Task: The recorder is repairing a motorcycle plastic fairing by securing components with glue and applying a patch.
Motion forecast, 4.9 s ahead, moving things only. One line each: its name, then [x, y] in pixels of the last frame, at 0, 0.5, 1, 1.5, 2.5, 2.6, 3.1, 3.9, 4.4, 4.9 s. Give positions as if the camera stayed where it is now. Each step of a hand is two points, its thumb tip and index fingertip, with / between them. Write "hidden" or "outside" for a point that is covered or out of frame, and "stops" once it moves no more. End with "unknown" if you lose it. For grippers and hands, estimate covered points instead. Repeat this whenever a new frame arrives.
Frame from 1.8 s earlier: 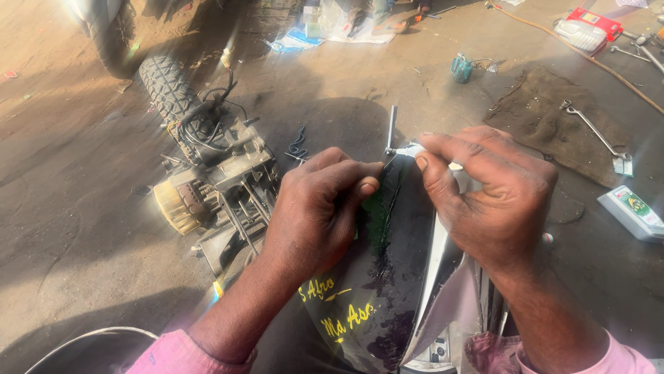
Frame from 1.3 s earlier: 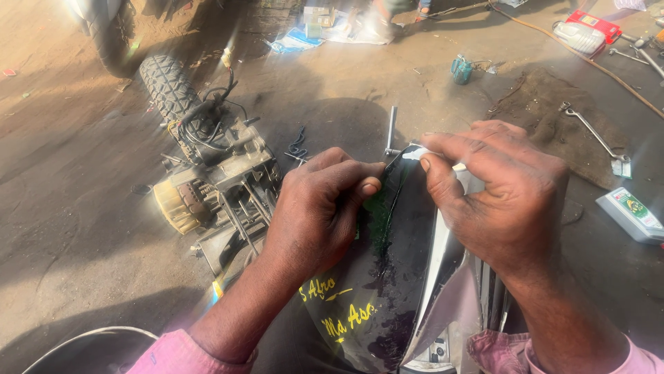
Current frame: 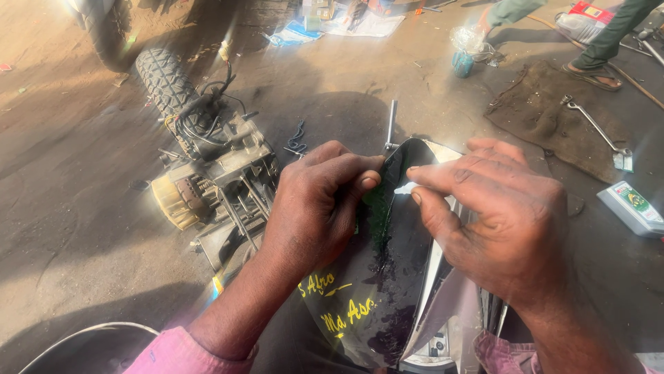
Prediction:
black, white and purple motorcycle fairing with lettering: [409, 262] [410, 264] [417, 257] [415, 256] [410, 256] [408, 256] [410, 253] [410, 264] [417, 272] [422, 275]
small white glue tube: [413, 190] [453, 139] [458, 138] [458, 137] [478, 142] [480, 160] [400, 290] [476, 206] [532, 182] [543, 180]
left hand: [373, 175]/[380, 163] [374, 175]/[379, 166] [369, 175]/[380, 162] [352, 208]/[384, 159] [344, 211]/[384, 159] [344, 211]/[385, 159] [352, 213]/[388, 157] [345, 218]/[382, 166] [353, 228]/[383, 173] [368, 226]/[381, 178]
right hand: [419, 186]/[417, 172] [457, 141]/[457, 131] [462, 141]/[462, 129] [465, 139]/[467, 127] [481, 141]/[486, 138] [488, 162]/[490, 158] [405, 292]/[409, 285] [488, 210]/[496, 202] [541, 184]/[544, 176] [551, 183]/[548, 174]

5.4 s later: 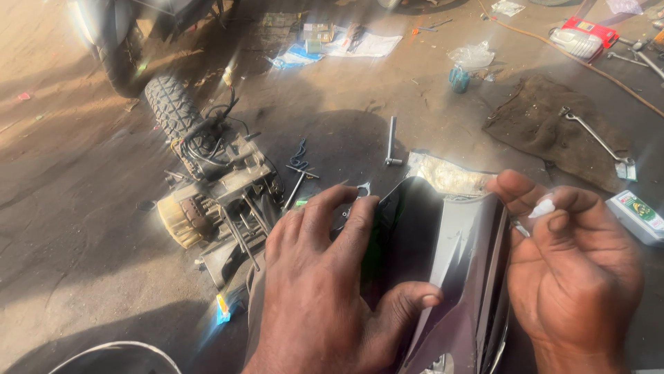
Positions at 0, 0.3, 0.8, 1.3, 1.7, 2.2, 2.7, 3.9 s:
black, white and purple motorcycle fairing with lettering: [415, 291] [414, 277] [418, 280] [426, 279] [413, 286] [408, 297] [432, 300] [428, 292]
small white glue tube: [543, 208] [549, 196] [551, 199] [556, 215] [557, 246] [614, 341] hidden [567, 301]
left hand: [440, 290]/[362, 201] [396, 234]/[380, 190] [387, 226]/[386, 187] [398, 246]/[386, 197] [433, 270]/[362, 199] [421, 310]/[371, 230] [442, 316]/[428, 234] [429, 316]/[427, 231]
right hand: [550, 208]/[545, 204] [554, 200]/[556, 192] [557, 201]/[562, 190] [569, 220]/[563, 210] [578, 250]/[559, 241] [605, 309]/[594, 311] [594, 351]/[596, 361] [565, 309]/[548, 297]

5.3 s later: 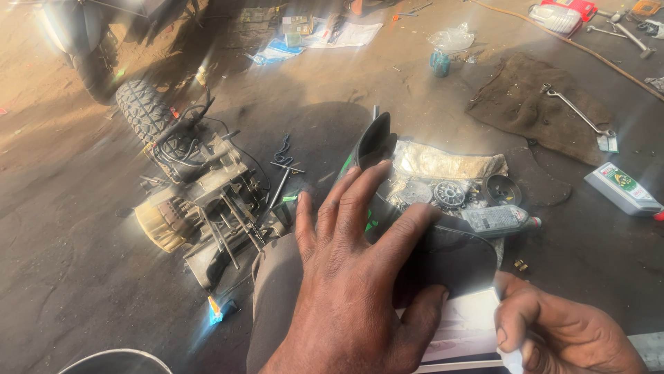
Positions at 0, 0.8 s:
black, white and purple motorcycle fairing with lettering: [415, 278] [398, 271]
left hand: [433, 305]/[430, 215] [326, 227]/[319, 169]

